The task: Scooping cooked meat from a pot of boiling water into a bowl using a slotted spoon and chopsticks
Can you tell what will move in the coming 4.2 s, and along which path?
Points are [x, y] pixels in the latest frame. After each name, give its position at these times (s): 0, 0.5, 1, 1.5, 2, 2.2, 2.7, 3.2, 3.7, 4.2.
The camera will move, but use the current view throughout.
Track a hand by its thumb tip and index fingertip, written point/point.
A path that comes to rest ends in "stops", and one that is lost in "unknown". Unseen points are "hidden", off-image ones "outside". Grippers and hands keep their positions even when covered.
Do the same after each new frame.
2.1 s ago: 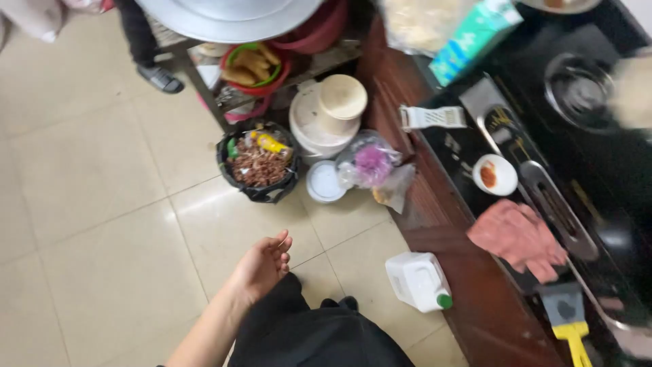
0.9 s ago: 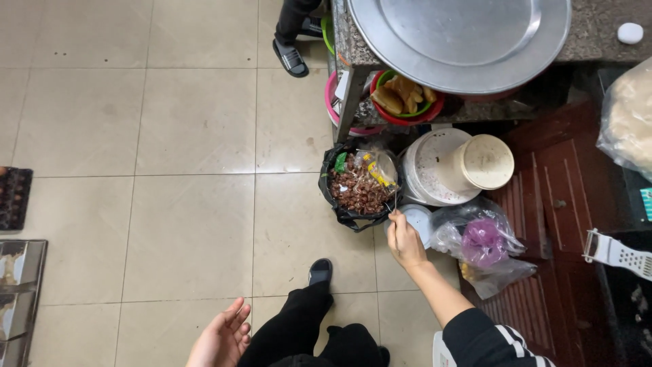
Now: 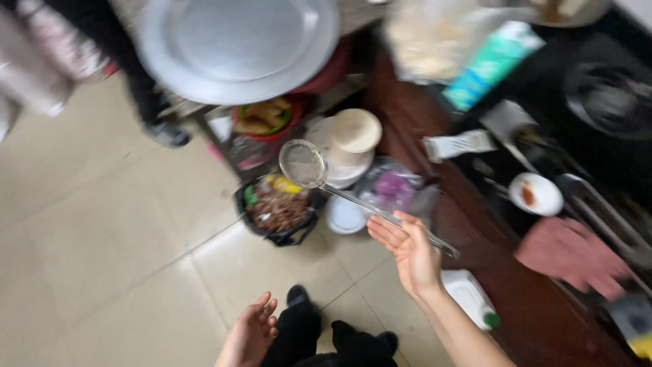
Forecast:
long-handled metal mesh skimmer: [348, 198] outside outside outside outside outside outside outside outside outside
black stove control knob: hidden hidden outside outside outside [634, 308] outside outside outside outside
left hand: [265, 302]/[269, 295] [460, 290]/[463, 285] [640, 214]/[643, 213] outside/[638, 340] outside/[647, 336] [637, 312]/[628, 332] outside/[646, 330] outside outside outside
right hand: [406, 225]/[398, 217] outside outside outside outside outside outside outside outside outside

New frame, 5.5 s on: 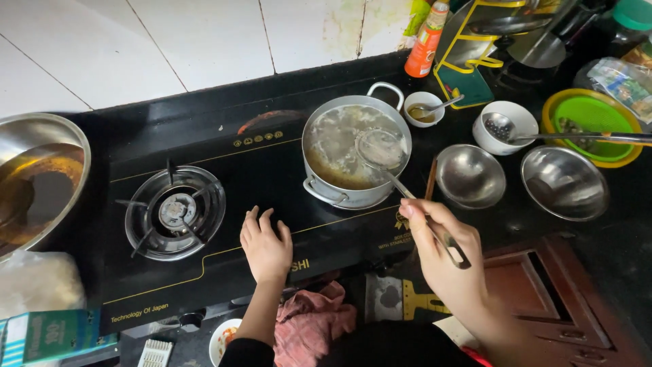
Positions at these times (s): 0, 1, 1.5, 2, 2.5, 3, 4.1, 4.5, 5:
long-handled metal mesh skimmer: [404, 191] [413, 158] [403, 150] [388, 154] [387, 167] [397, 181] [434, 126] [428, 148] [424, 165]
right hand: [413, 213]/[405, 202] [432, 160]/[419, 168] [424, 151]/[410, 158] [416, 160]/[399, 164] [426, 178]/[406, 172] [451, 193]/[428, 184] [494, 118]/[483, 117] [493, 142]/[478, 139] [493, 154]/[476, 150]

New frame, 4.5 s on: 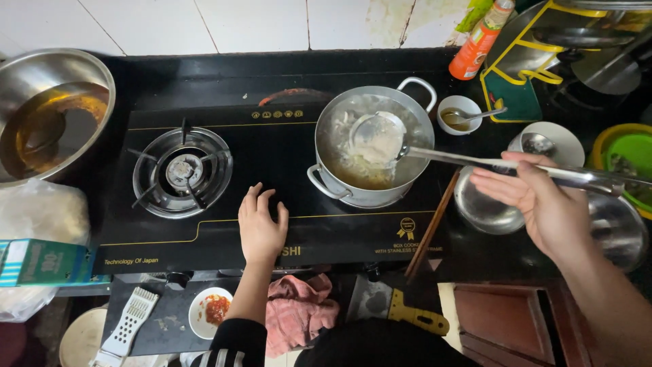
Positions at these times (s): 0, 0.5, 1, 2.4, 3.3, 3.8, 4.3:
long-handled metal mesh skimmer: [446, 157] [437, 174] [470, 142] [446, 159] [453, 160] [446, 163] [460, 151]
right hand: [521, 166]/[505, 158] [517, 178]/[498, 171] [547, 150]/[529, 143] [517, 164]/[500, 156] [529, 170]/[510, 159] [508, 173]/[495, 165] [541, 163]/[523, 154]

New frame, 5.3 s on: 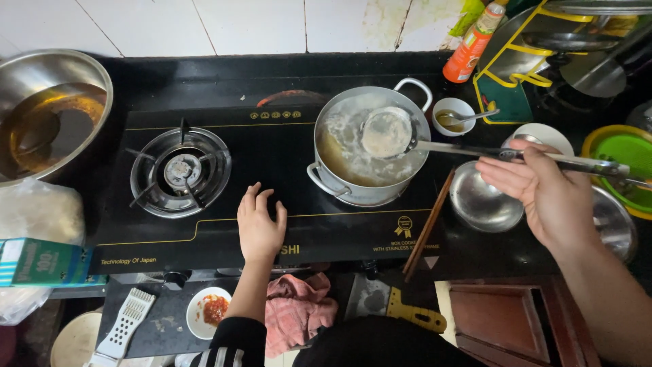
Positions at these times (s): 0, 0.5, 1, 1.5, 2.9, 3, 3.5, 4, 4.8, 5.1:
long-handled metal mesh skimmer: [458, 149] [435, 171] [460, 145] [445, 162] [457, 148] [449, 155] [429, 169] [453, 139] [417, 138] [412, 153]
right hand: [527, 148]/[511, 146] [508, 170]/[491, 165] [530, 147]/[515, 144] [514, 163]/[496, 160] [523, 144]/[508, 144] [516, 153]/[499, 150] [499, 167]/[484, 162] [530, 137]/[515, 135] [475, 138]/[461, 134] [469, 151]/[455, 149]

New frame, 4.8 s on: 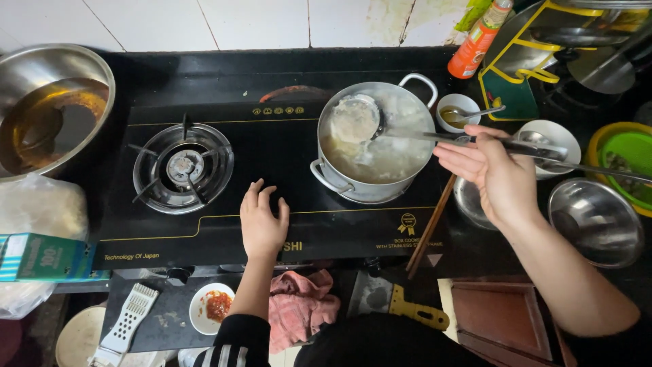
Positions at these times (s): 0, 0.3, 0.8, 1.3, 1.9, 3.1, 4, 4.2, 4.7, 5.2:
long-handled metal mesh skimmer: [422, 136] [416, 150] [437, 173] [472, 144] [465, 155] [413, 146] [465, 125] [462, 133] [431, 134] [418, 154]
right hand: [481, 135]/[467, 132] [475, 149]/[460, 146] [509, 173]/[492, 167] [557, 142]/[541, 141] [536, 149]/[518, 147] [477, 140]/[459, 136] [536, 125]/[519, 122] [529, 130]/[511, 126] [493, 132]/[478, 129] [480, 150]/[463, 145]

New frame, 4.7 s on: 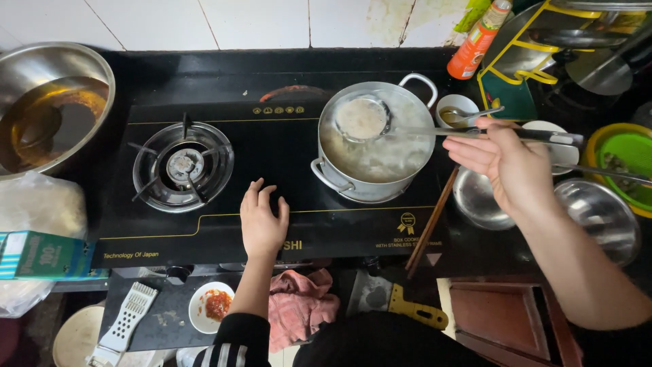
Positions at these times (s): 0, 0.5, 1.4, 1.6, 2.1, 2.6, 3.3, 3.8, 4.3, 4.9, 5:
long-handled metal mesh skimmer: [430, 131] [417, 150] [463, 151] [462, 157] [472, 153] [465, 157] [447, 163] [426, 155] [412, 135] [453, 110] [465, 104]
left hand: [281, 199]/[273, 187] [280, 199]/[274, 187] [364, 273]/[375, 285] [366, 268]/[383, 275] [368, 268]/[382, 271] [375, 284]/[396, 294] [263, 199]/[260, 193] stops
right hand: [492, 128]/[476, 126] [479, 147]/[462, 142] [543, 153]/[528, 149] [542, 157]/[526, 152] [557, 157]/[540, 152] [546, 155]/[532, 150] [522, 149]/[501, 149] [493, 144]/[471, 141] [479, 125]/[462, 121] [535, 109]/[518, 104] [563, 102]/[541, 96]

